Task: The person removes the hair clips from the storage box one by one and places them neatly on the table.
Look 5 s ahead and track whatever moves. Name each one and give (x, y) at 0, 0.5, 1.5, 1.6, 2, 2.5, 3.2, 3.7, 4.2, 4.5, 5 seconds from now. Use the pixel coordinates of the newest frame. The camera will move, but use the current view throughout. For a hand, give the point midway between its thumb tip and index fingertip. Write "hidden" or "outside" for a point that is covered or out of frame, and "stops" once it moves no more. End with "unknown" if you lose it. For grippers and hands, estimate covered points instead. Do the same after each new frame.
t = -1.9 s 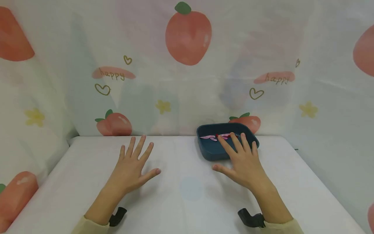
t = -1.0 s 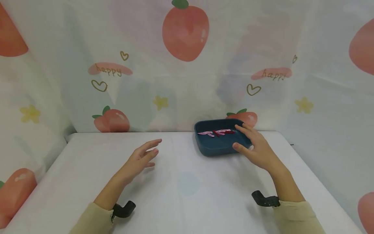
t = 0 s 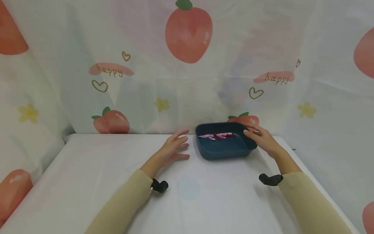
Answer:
dark teal storage box: (226, 140) (226, 140) (224, 142) (224, 143) (219, 146) (211, 151) (202, 158) (195, 165) (189, 170) stops
left hand: (194, 134) (200, 132) (205, 136) (204, 137) (198, 139) (190, 145) (179, 152) (171, 160) (164, 165) stops
right hand: (250, 128) (251, 132) (255, 140) (254, 141) (250, 145) (243, 150) (235, 157) (228, 164) (223, 170) (220, 171) (190, 157)

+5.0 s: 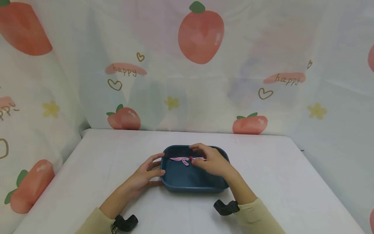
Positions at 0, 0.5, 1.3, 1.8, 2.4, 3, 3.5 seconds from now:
right hand: (199, 154) (198, 165) (199, 166) (198, 161) (201, 156) (200, 152) (203, 150)

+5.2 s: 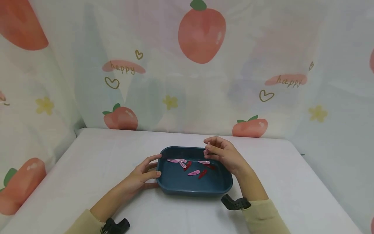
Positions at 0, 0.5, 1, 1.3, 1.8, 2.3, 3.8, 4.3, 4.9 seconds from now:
light pink hair clip: (207, 148) (215, 149) (229, 143) (233, 146) (232, 154) (230, 158) hidden hidden (231, 161)
right hand: (212, 143) (220, 143) (234, 140) (238, 142) (238, 149) (235, 155) (217, 147) (206, 152) (200, 157)

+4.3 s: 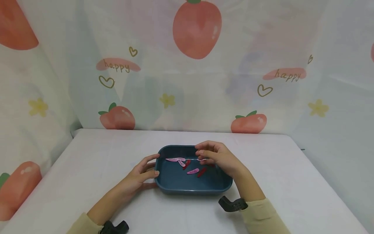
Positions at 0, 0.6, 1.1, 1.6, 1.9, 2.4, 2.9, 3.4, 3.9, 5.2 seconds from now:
bright pink hair clip: (193, 171) (193, 171) (193, 171) (193, 171) (193, 171) (195, 166) (197, 160) (209, 155) (216, 150) (235, 152)
right hand: (204, 150) (198, 155) (197, 160) (197, 163) (194, 171) (195, 170) (199, 159) (212, 147) (220, 143) (240, 143)

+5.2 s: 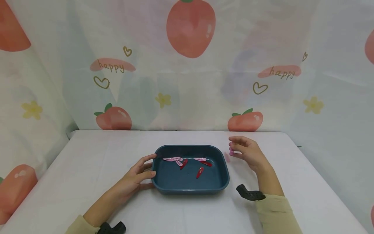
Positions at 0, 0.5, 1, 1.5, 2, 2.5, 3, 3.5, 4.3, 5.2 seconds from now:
right hand: (236, 141) (237, 145) (237, 149) (237, 149) (235, 143) (225, 140) (212, 145) (205, 149) (198, 162) (199, 171)

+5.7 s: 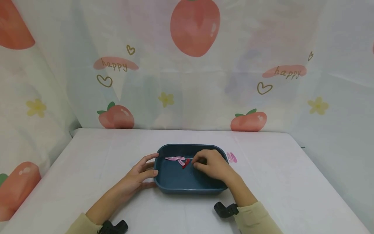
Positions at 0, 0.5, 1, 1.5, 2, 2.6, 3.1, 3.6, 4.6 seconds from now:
red hair clip: hidden hidden (209, 151) (211, 148) (219, 144) (232, 140) (237, 143) (241, 147) (239, 155)
right hand: (200, 163) (205, 151) (213, 143) (215, 141) (223, 138) (237, 135) (242, 136) (246, 141) (242, 150)

